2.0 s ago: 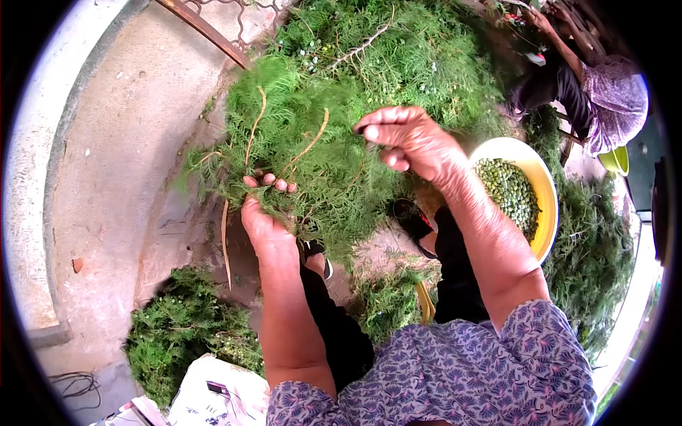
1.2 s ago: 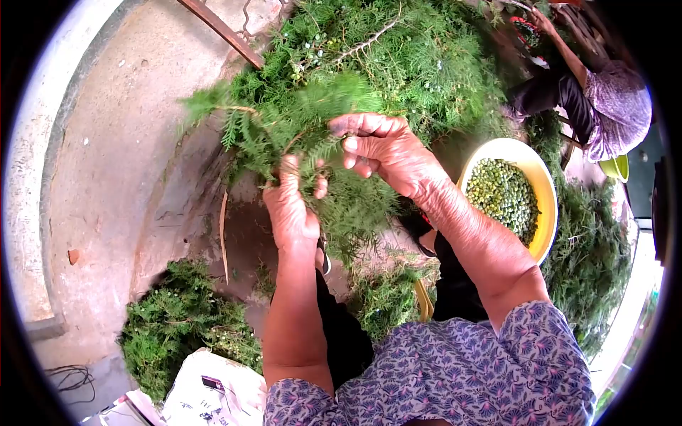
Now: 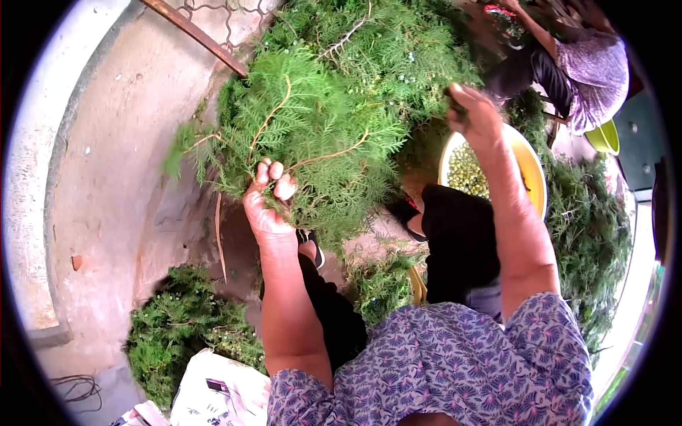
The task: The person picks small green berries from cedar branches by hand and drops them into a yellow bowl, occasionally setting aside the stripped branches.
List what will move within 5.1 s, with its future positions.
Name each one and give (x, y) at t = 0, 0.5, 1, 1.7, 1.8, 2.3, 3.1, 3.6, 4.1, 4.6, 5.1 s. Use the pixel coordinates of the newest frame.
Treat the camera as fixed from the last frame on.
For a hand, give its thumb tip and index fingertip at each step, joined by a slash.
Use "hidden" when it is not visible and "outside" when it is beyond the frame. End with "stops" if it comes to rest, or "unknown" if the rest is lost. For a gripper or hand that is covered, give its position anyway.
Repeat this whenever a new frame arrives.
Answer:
leafy green cedar branch: (298, 149) (332, 203) (334, 283) (368, 268) (372, 265) (376, 275) (354, 256) (328, 284) (327, 281) (346, 263) (364, 276)
left hand: (260, 169)/(264, 164) (272, 230)/(281, 227) (268, 320)/(276, 310) (287, 312)/(297, 310) (294, 308)/(304, 306) (340, 301)/(352, 288) (330, 275)/(319, 275) (358, 302)/(355, 277) (302, 277)/(315, 260) (348, 282)/(350, 257) (284, 264)/(277, 249)
right hand: (453, 84)/(447, 89) (537, 178)/(527, 166) (417, 300)/(415, 308) (537, 244)/(536, 223) (494, 289)/(486, 271) (418, 323)/(395, 287) (388, 265)/(395, 245) (377, 292)/(353, 264) (411, 262)/(395, 239) (373, 282)/(375, 271) (403, 294)/(392, 280)

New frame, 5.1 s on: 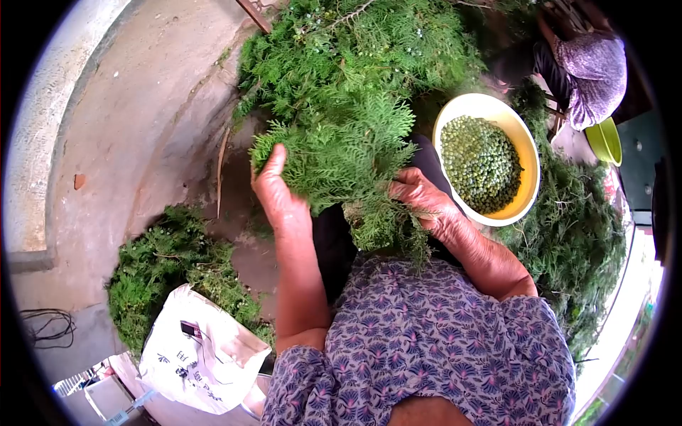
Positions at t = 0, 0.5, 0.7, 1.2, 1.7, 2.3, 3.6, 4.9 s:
leafy green cedar branch: (346, 165) (587, 222) hidden hidden hidden hidden hidden hidden
left hand: (277, 144)/(274, 136) (252, 152)/(251, 144) (236, 162)/(235, 154) (220, 179)/(219, 171) (217, 192)/(214, 182) (263, 143)/(263, 134) (341, 112)/(343, 93) (351, 108)/(353, 94)
right hand: (381, 185)/(373, 178) (580, 236)/(583, 224) (597, 281)/(601, 276) (535, 149)/(533, 136) (495, 149)/(492, 138) (378, 170)/(373, 160) (234, 39)/(222, 41) (314, 91)/(273, 68)

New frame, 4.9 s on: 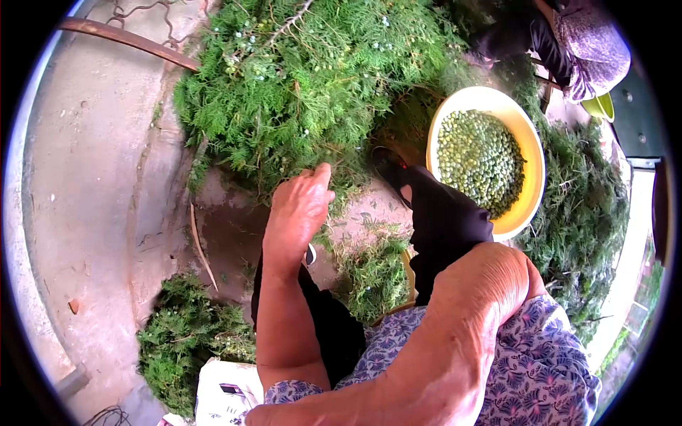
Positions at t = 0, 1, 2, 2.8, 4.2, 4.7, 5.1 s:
left hand: (330, 194)/(327, 171) (332, 193)/(329, 177) (352, 209)/(363, 182) (356, 211)/(362, 184) (356, 208)/(363, 191) stops
right hand: outside (260, 315)/(257, 310) (268, 300)/(270, 296) (264, 301)/(268, 299) (272, 302)/(276, 302) (271, 305)/(273, 303) (267, 305)/(269, 304)

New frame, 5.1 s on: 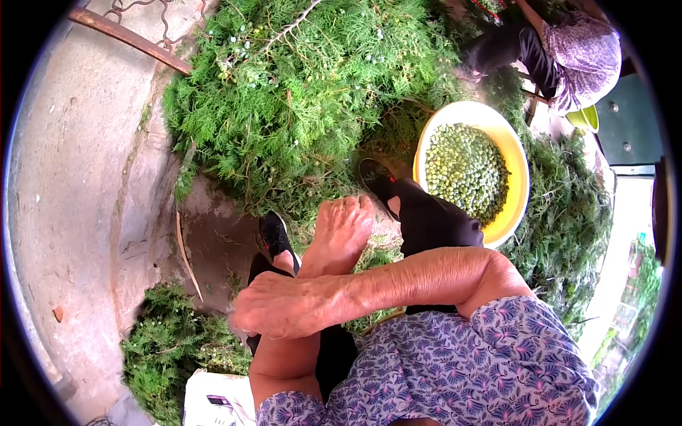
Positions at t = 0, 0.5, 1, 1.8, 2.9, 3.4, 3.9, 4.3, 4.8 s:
left hand: (353, 222)/(358, 208) (352, 226)/(361, 202) (354, 226)/(362, 202) (354, 235)/(364, 203) (356, 232)/(363, 203) (355, 232)/(363, 204) (356, 234)/(364, 205) (354, 228)/(355, 212) (350, 214)/(354, 191)
right hand: (264, 319)/(267, 318) (248, 308)/(251, 305) (248, 314)/(250, 309) (249, 312)/(249, 307) (251, 310)/(253, 307) (251, 311)/(250, 308) (254, 310)/(250, 307) (239, 312)/(225, 300) (232, 220)/(224, 219)

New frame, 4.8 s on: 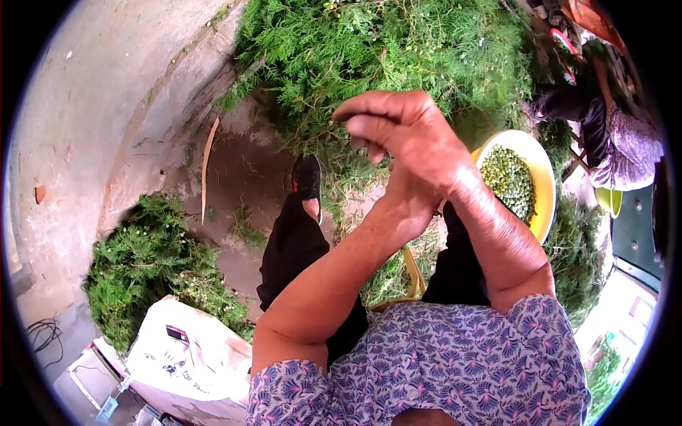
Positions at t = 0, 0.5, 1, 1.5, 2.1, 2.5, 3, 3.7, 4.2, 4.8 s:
cedar sprig with green berries: hidden hidden (323, 132) (350, 125) (378, 84) (381, 57) (393, 73) (405, 64) (422, 66) (398, 62)
left hand: (446, 177)/(455, 158) (402, 168)/(401, 151) (388, 177)/(380, 173) (388, 172)/(382, 171) (310, 69)/(313, 56) (355, 70)/(355, 67) (381, 53)/(382, 56) (386, 57)/(384, 56) (415, 63)/(417, 75) (391, 53)/(394, 62)
right hand: (353, 125)/(339, 121) (366, 147)/(359, 144) (318, 138)/(319, 138) (347, 131)/(346, 134) (392, 51)/(386, 58) (406, 61)/(398, 51) (424, 82)/(415, 53) (434, 66)/(426, 56) (430, 67)/(429, 52) (467, 42)/(458, 42)

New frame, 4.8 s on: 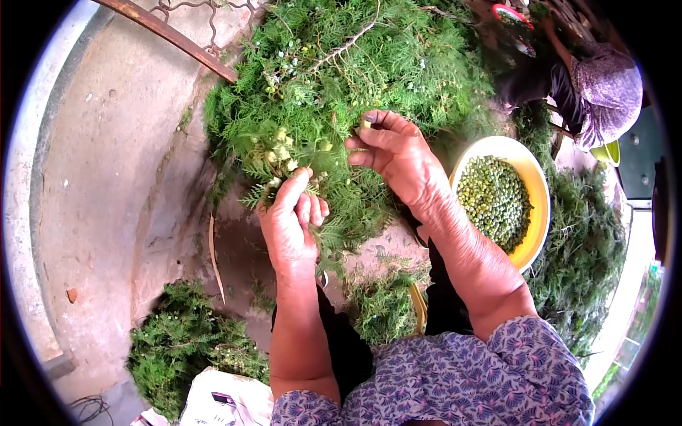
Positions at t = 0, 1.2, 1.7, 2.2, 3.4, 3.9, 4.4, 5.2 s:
cedar sprig with green berries: (309, 174) (321, 180) (333, 177) (336, 176) (328, 179) (325, 181) (318, 182) (318, 180)
handful of small green berries: hidden hidden hidden hidden hidden (348, 145) (367, 127) (384, 124)
left hand: (298, 172)/(307, 172) (315, 179)/(318, 181) (336, 185)/(331, 183) (334, 182)/(335, 178) (323, 186)/(320, 180) (321, 185)/(316, 182) stops
right hand: (366, 121)/(362, 119) (356, 133)/(354, 139) (349, 135)/(340, 132) (372, 111)/(372, 108) (343, 142)/(332, 143) (334, 159)/(332, 147) (363, 122)/(357, 118) (376, 111)/(374, 112)

